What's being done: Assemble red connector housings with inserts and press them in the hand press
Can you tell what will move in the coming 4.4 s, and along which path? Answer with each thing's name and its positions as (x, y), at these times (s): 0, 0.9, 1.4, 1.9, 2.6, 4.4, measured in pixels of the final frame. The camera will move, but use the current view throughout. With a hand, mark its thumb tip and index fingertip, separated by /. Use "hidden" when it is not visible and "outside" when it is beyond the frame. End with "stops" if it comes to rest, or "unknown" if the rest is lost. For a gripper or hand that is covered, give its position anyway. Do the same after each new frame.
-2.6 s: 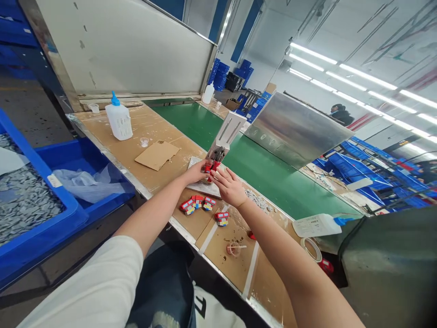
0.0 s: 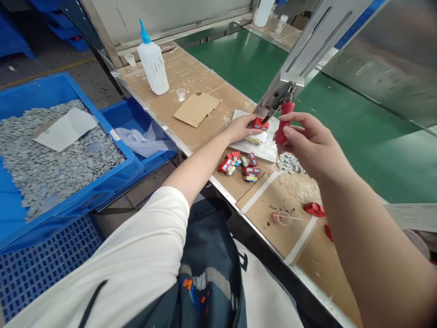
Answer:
red press lever handle: (284, 124) (272, 120) stops
red housing with fitted insert: (259, 124) (258, 122) (270, 121) stops
red connector housing: (314, 210) (314, 207) (314, 206) (327, 193) (308, 180) (302, 176)
left hand: (261, 132)/(264, 120) (260, 134)/(265, 124) (262, 129)/(262, 126) (346, 203)/(341, 192) (318, 196)/(317, 178) (314, 191)/(316, 174)
right hand: (284, 128)/(281, 121) (253, 135)/(268, 131) (313, 203)/(321, 194) (331, 200)/(335, 190) (296, 216)/(302, 228) unknown

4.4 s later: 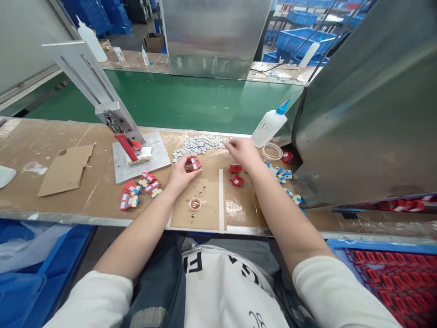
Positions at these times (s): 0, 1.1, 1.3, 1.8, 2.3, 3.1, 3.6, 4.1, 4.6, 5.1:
red connector housing: (193, 165) (204, 172) (201, 169) (200, 168) (199, 167) (199, 163) (200, 165) (203, 167) (199, 165) (197, 164)
left hand: (202, 171)/(197, 158) (210, 184)/(207, 166) (209, 178)/(204, 162) (204, 175)/(203, 162) (203, 174)/(202, 160) (201, 169)/(200, 159) (202, 169)/(202, 159) (200, 168)/(205, 157) (199, 168)/(205, 161) (200, 169)/(200, 152)

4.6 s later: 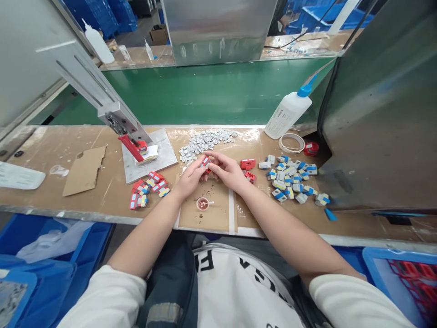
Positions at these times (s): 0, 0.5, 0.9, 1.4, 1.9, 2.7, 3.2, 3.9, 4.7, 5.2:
thin glue applicator stick: (208, 202) (208, 202) (208, 202) (208, 202) (208, 202) (208, 202) (208, 202) (208, 202) (205, 202) (210, 193)
left hand: (206, 166)/(212, 158) (206, 167)/(206, 149) (205, 169)/(210, 149) (203, 168)/(207, 152) (207, 174)/(211, 165) (207, 170)/(210, 159) (208, 172)/(210, 162) (199, 168)/(202, 156) (212, 171)/(206, 155) (214, 176)/(210, 160)
right hand: (208, 164)/(203, 154) (209, 167)/(211, 171) (210, 170)/(211, 177) (208, 168)/(212, 176) (209, 175)/(210, 177) (210, 170)/(211, 176) (208, 174)/(210, 175) (208, 202)/(223, 200) (204, 202)/(214, 203) (211, 185)/(224, 188)

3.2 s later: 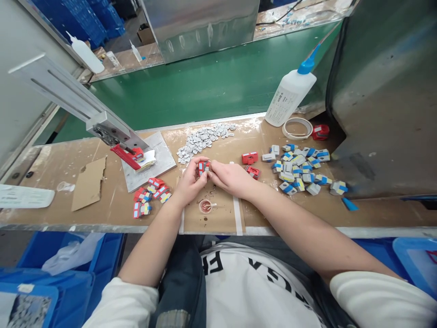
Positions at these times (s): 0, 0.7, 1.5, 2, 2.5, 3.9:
thin glue applicator stick: (210, 205) (210, 205) (208, 204) (210, 195) (217, 164) (209, 200)
left hand: (207, 173)/(208, 161) (196, 170)/(199, 156) (211, 171)/(204, 154) (213, 176)/(208, 159) (217, 181)/(212, 162) (215, 177)/(207, 161)
right hand: (208, 174)/(211, 174) (209, 205)/(226, 201) (206, 205)/(218, 204) (212, 186)/(226, 188) (222, 157)/(234, 166) (208, 201)/(222, 201)

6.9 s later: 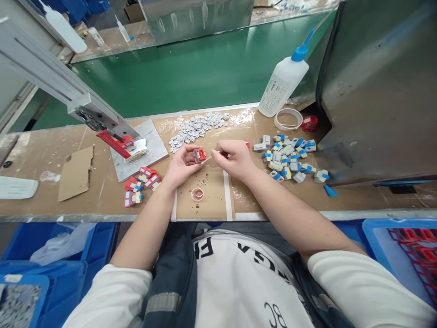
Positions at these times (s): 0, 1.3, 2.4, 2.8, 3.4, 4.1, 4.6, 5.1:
red press lever handle: (115, 145) (115, 145) (115, 145) (115, 145) (115, 145) (115, 145) (116, 149) (54, 69)
red connector housing: (199, 156) (202, 137) (206, 152) (206, 150) (194, 146) (125, 162) (102, 158) (112, 147)
thin glue applicator stick: (207, 159) (198, 190) stops
grey, blue and yellow insert: hidden (248, 131) hidden hidden (192, 156) (116, 174) hidden hidden
left hand: (207, 165)/(200, 150) (203, 147)/(196, 129) (197, 138)/(202, 158) (196, 139)/(205, 153) (194, 160)/(183, 135) (123, 169)/(110, 155) (86, 155)/(89, 151) (94, 151)/(98, 143)
right hand: (209, 153)/(224, 161) (240, 137)/(240, 132) (207, 157)/(199, 141) (204, 154)/(197, 137) (183, 156)/(180, 142) (118, 170)/(124, 157) (78, 131)/(100, 155) (110, 131)/(120, 124)

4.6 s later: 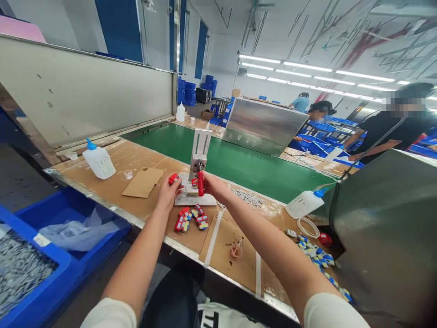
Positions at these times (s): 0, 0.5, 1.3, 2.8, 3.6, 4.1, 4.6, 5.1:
red press lever handle: (201, 183) (206, 140) (206, 140) (203, 185) (201, 180) stops
red housing with fitted insert: (195, 181) (195, 181) (195, 181) (195, 181) (209, 217) (248, 186) (279, 169) (279, 169)
red connector housing: (174, 179) (183, 177) (196, 182) stops
bunch of assembled red housings: (191, 219) (191, 219) (191, 219) (191, 219) (201, 219) (196, 216) (204, 214) (253, 180)
left hand: (183, 177)/(177, 173) (188, 177)/(184, 172) (201, 186)/(198, 181) (201, 187)/(200, 182) (203, 228)/(201, 205) (202, 226)/(201, 208) (202, 223)/(213, 211) (253, 185)/(254, 177)
right hand: (202, 168)/(195, 182) (204, 172)/(206, 170) (211, 205)/(213, 200) (208, 195)/(198, 193) (210, 228)/(207, 214) (250, 193)/(254, 191) (279, 177)/(280, 174) (291, 263)/(286, 257)

